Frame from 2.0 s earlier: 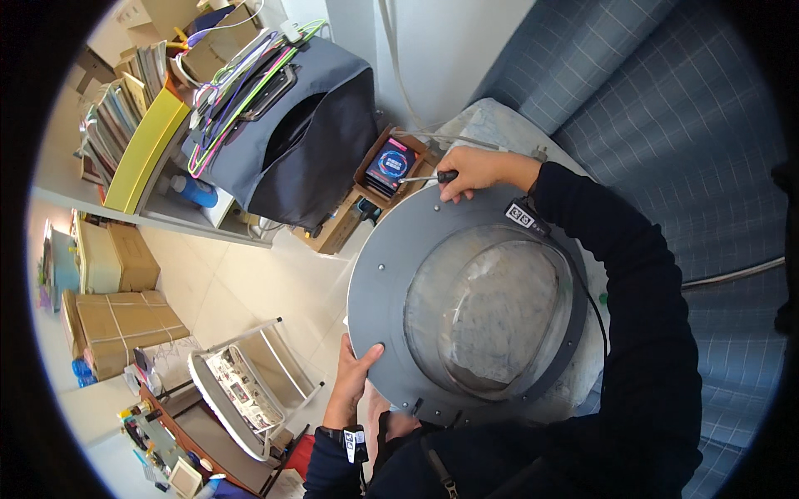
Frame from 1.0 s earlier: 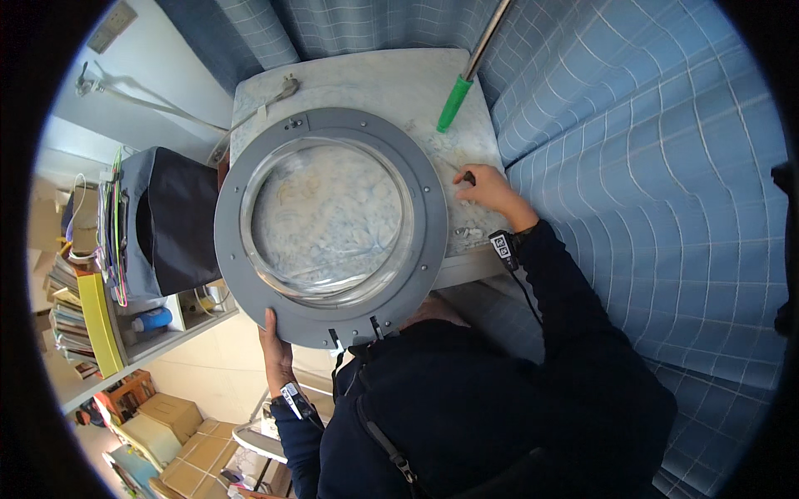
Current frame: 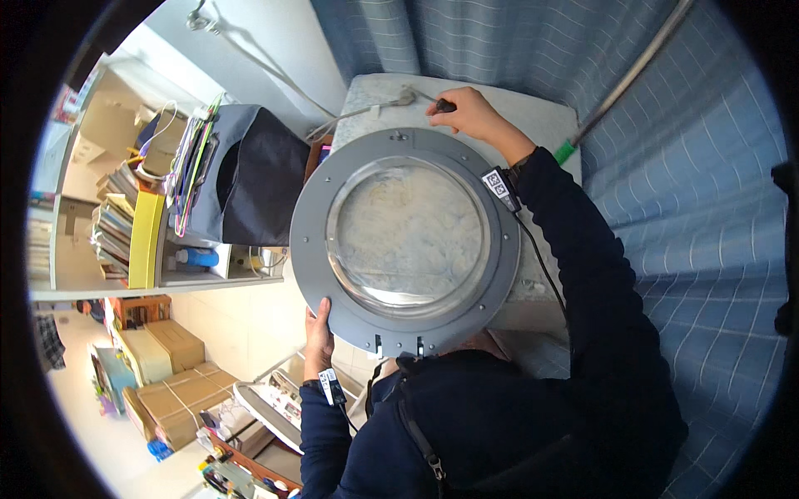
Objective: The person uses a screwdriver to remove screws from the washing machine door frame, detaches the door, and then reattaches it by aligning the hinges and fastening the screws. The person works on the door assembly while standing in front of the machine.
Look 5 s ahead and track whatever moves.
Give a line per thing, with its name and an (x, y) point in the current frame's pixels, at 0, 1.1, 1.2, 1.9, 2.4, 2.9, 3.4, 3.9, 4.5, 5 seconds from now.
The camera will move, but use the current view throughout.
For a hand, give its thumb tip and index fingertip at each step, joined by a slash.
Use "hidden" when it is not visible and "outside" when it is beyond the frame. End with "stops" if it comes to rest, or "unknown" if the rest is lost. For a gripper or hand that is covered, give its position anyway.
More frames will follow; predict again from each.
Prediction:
black-handled screwdriver: (439, 104) (398, 132) (396, 131) (396, 123) (392, 123) (413, 107) (424, 113) (485, 94) (408, 349) (395, 347)
left hand: (326, 301)/(321, 292) (336, 313)/(331, 305) (336, 312)/(331, 305) (336, 311)/(332, 304) (336, 309)/(334, 302) (334, 306)/(332, 297) (337, 299)/(333, 292) (336, 292)/(335, 284) (377, 324)/(385, 325) (389, 316)/(403, 313)
right hand: (433, 121)/(432, 117) (400, 141)/(402, 136) (400, 144)/(401, 138) (399, 144)/(404, 135) (403, 142)/(408, 132) (408, 131)/(414, 128) (417, 135)/(423, 126) (492, 106)/(483, 88) (418, 355)/(416, 341) (409, 355)/(407, 350)

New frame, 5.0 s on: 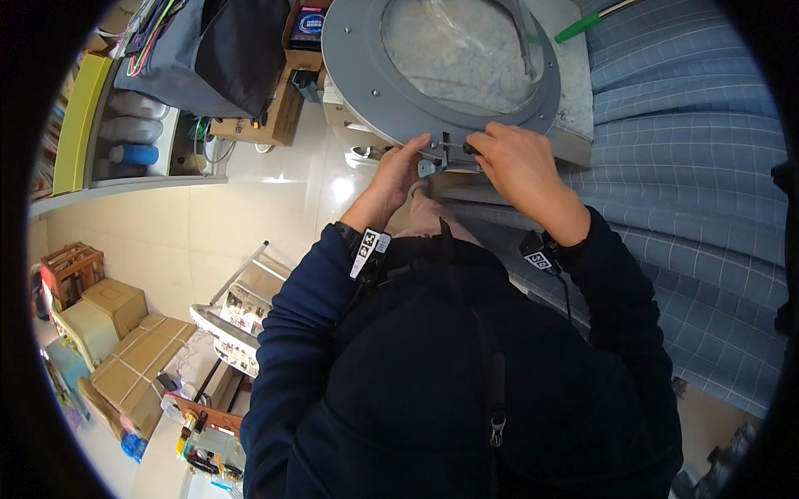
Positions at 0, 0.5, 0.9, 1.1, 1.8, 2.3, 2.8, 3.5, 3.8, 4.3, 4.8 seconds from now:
black-handled screwdriver: (466, 147) (464, 145) (451, 140) (451, 140) (446, 137) (447, 139) (450, 138) (447, 141) (452, 141) (459, 145) (452, 141)
right hand: (486, 154)/(482, 149) (482, 151)/(475, 143) (464, 141)/(466, 136) (469, 147)/(472, 142) (462, 135)/(458, 120) (467, 137)/(459, 127) (473, 139)/(462, 127) (455, 141)/(456, 123) (471, 149)/(471, 140) (463, 151)/(472, 138) (462, 137)/(472, 136)

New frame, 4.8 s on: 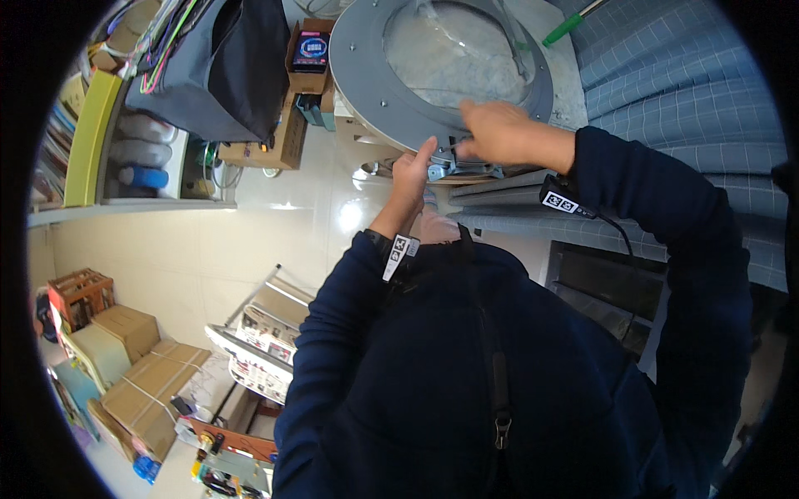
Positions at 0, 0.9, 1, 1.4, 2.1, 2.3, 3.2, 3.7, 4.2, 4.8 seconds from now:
black-handled screwdriver: (458, 145) (453, 143) (452, 143) (454, 142) (457, 142) (472, 112) (496, 143) (493, 141) (497, 144) (490, 140)
left hand: (432, 139)/(434, 157) (428, 140)/(430, 148) (428, 139)/(429, 150) (427, 141)/(430, 150) (429, 139)/(430, 149) (429, 139)/(431, 146) (415, 139)/(423, 155) stops
right hand: (467, 140)/(476, 138) (466, 154)/(471, 145) (463, 148)/(473, 142) (457, 155)/(459, 145) (454, 142)/(465, 142) (482, 134)/(492, 128) (516, 148)/(513, 141) (511, 144)/(511, 141) (502, 141)/(509, 139) (503, 137)/(500, 127)

